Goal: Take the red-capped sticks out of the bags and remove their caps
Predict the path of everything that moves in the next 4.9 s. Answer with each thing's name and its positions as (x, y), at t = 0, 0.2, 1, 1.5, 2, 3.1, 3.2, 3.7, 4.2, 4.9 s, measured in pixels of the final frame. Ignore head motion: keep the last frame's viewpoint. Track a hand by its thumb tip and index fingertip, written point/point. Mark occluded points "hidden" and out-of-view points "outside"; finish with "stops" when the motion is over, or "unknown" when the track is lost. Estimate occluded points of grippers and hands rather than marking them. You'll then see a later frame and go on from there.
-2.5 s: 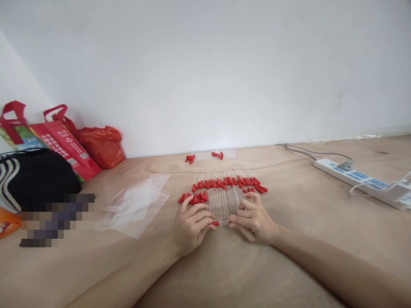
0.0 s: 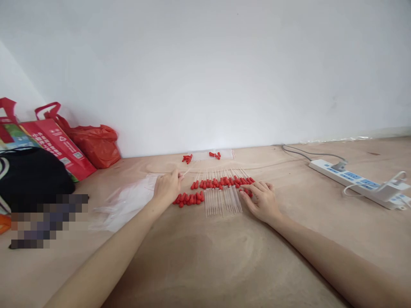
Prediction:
red rubber cap: (179, 176) (201, 204) (212, 213) (213, 212) (213, 214) (194, 218) (190, 207) (173, 190) (174, 198) hidden
clear glass stick: (186, 173) (215, 201) (225, 212) (225, 212) (225, 213) (234, 203) (231, 194) (224, 195) hidden hidden
left hand: (184, 180)/(183, 183) (204, 203)/(201, 206) (189, 178)/(187, 176) (194, 183)/(190, 187) (208, 205)/(209, 202) (191, 218)/(196, 217) (184, 210)/(192, 204) (172, 191)/(170, 188) (177, 193)/(173, 193) (181, 184)/(179, 186)
right hand: (244, 193)/(241, 189) (235, 209)/(233, 193) (231, 214)/(228, 212) (231, 214)/(228, 213) (231, 214)/(228, 213) (244, 206)/(239, 206) (243, 202)/(236, 199) (227, 197)/(224, 199) (217, 209)/(221, 203) (221, 206)/(224, 200)

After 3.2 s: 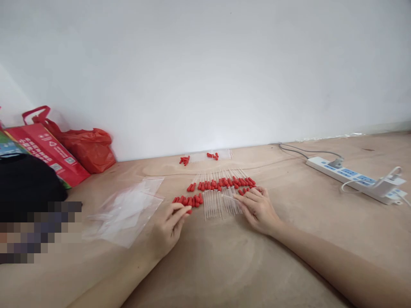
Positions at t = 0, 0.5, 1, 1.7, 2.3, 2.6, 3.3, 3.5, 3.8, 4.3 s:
red rubber cap: (188, 211) (170, 193) (172, 202) hidden hidden hidden hidden hidden hidden hidden
red rubber cap: (189, 188) (189, 188) (189, 188) (189, 188) (187, 186) (195, 195) (213, 221) (213, 227) (203, 224) (167, 198)
clear glass stick: (195, 179) (195, 179) (195, 179) (195, 179) (191, 177) (206, 187) (222, 221) (223, 226) (227, 217) (233, 198)
left hand: (182, 215)/(190, 208) (170, 195)/(167, 192) (175, 197)/(171, 197) (179, 187)/(177, 189) (189, 184)/(184, 190) (193, 198)/(193, 200) (215, 223)/(217, 220) (215, 227)/(214, 229) (204, 223)/(206, 227) (171, 197)/(171, 193)
right hand: (242, 203)/(235, 200) (226, 198)/(224, 201) (217, 212)/(220, 205) (220, 209)/(223, 202) (236, 202)/(236, 202) (238, 203)/(235, 188) (229, 221)/(226, 221) (230, 226)/(228, 226) (235, 221)/(233, 221) (238, 195)/(234, 195)

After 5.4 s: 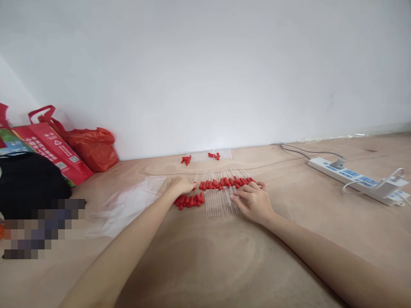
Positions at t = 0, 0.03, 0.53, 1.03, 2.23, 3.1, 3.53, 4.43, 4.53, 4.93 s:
red rubber cap: hidden hidden (207, 205) (212, 219) (174, 195) (175, 199) hidden hidden hidden hidden
clear glass stick: hidden hidden (219, 203) (223, 218) (225, 198) (220, 202) hidden hidden hidden hidden
red rubber cap: (201, 186) (201, 186) (201, 186) (201, 186) (201, 186) (201, 186) (201, 188) (202, 195) (205, 214) (208, 218)
clear glass stick: hidden hidden (203, 177) (203, 177) (203, 177) (203, 177) (207, 180) (217, 187) (220, 212) (220, 218)
right hand: (232, 196)/(233, 196) (234, 195)/(235, 196) (236, 210)/(236, 190) (228, 219)/(224, 217) (232, 201)/(228, 200) (216, 207)/(221, 201) (218, 232)/(218, 197) (227, 213)/(230, 191) (228, 218)/(228, 196) (225, 220)/(222, 216)

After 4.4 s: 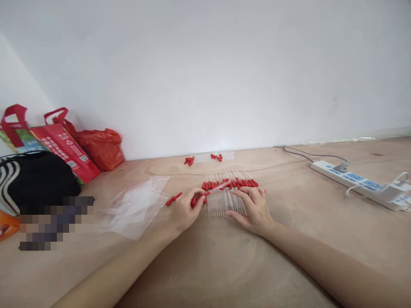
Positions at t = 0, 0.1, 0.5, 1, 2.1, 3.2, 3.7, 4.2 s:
red rubber cap: (205, 194) (208, 213) (211, 217) (212, 224) (171, 196) hidden hidden hidden
clear glass stick: (219, 187) (222, 211) (222, 217) (222, 222) (230, 199) hidden hidden hidden
clear glass stick: hidden (205, 177) (205, 177) (205, 177) (205, 177) (205, 177) (206, 177) (214, 191)
left hand: (202, 197)/(204, 194) (202, 211)/(206, 208) (207, 220)/(213, 216) (213, 224)/(211, 227) (175, 195)/(174, 194) (178, 187)/(179, 186) (204, 184)/(200, 187) (201, 195)/(202, 194)
right hand: (229, 213)/(232, 191) (229, 217)/(230, 196) (227, 219)/(224, 216) (228, 224)/(229, 224) (230, 201)/(230, 196) (237, 198)/(236, 198) (241, 198)/(240, 201) (237, 202)/(237, 184)

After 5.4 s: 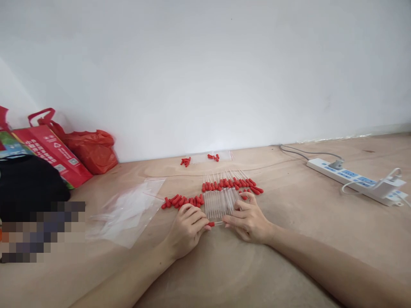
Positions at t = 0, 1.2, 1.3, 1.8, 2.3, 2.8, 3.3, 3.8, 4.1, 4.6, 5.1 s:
red rubber cap: (211, 224) (168, 198) (167, 200) hidden hidden hidden hidden hidden hidden hidden hidden
clear glass stick: (220, 222) (218, 200) hidden hidden hidden hidden hidden hidden hidden hidden hidden
red rubber cap: (204, 187) (204, 187) (204, 187) (204, 187) (206, 186) (203, 192) (215, 219) (215, 226) (215, 228) (212, 230) (167, 194)
clear glass stick: (204, 178) (204, 178) (204, 178) (204, 178) (206, 176) (210, 180) (227, 217) (224, 225) (223, 227) (222, 228) (241, 192)
left hand: (211, 224)/(209, 226) (173, 197)/(170, 198) (170, 196)/(171, 197) (172, 194)/(171, 193) (214, 188)/(206, 191) (200, 196)/(199, 201) (209, 220)/(210, 219) (213, 226)/(214, 229) (212, 226)/(214, 231) (204, 227)/(208, 232) (166, 198)/(169, 189)
right hand: (228, 223)/(223, 222) (216, 203)/(219, 203) (213, 208)/(219, 204) (214, 214)/(218, 200) (245, 199)/(244, 198) (244, 199)/(240, 190) (231, 219)/(227, 212) (230, 226)/(228, 225) (230, 227)/(229, 227) (235, 226)/(233, 226) (248, 194)/(244, 194)

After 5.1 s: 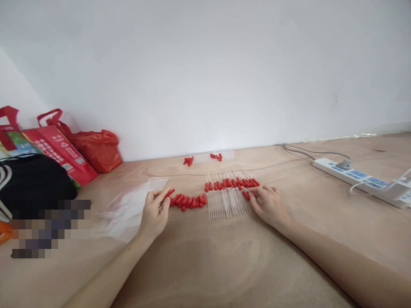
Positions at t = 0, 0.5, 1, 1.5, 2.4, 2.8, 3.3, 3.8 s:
clear glass stick: (245, 192) (243, 203) hidden hidden hidden hidden hidden hidden
red rubber cap: (207, 187) (207, 187) (207, 187) (207, 187) (207, 188) (209, 194) (213, 207) (217, 220)
clear glass stick: (207, 178) (207, 178) (207, 178) (207, 178) (207, 177) (214, 186) (228, 204) (226, 220)
left hand: (169, 197)/(172, 188) (171, 197)/(167, 195) (174, 198)/(169, 199) (168, 195)/(168, 196) (209, 184)/(203, 190) unknown
right hand: (252, 194)/(247, 194) (243, 203)/(243, 199) (240, 210)/(241, 195) (251, 193)/(252, 190) (253, 190)/(255, 191) (252, 191)/(253, 191) (240, 213)/(237, 193) (232, 221)/(229, 221)

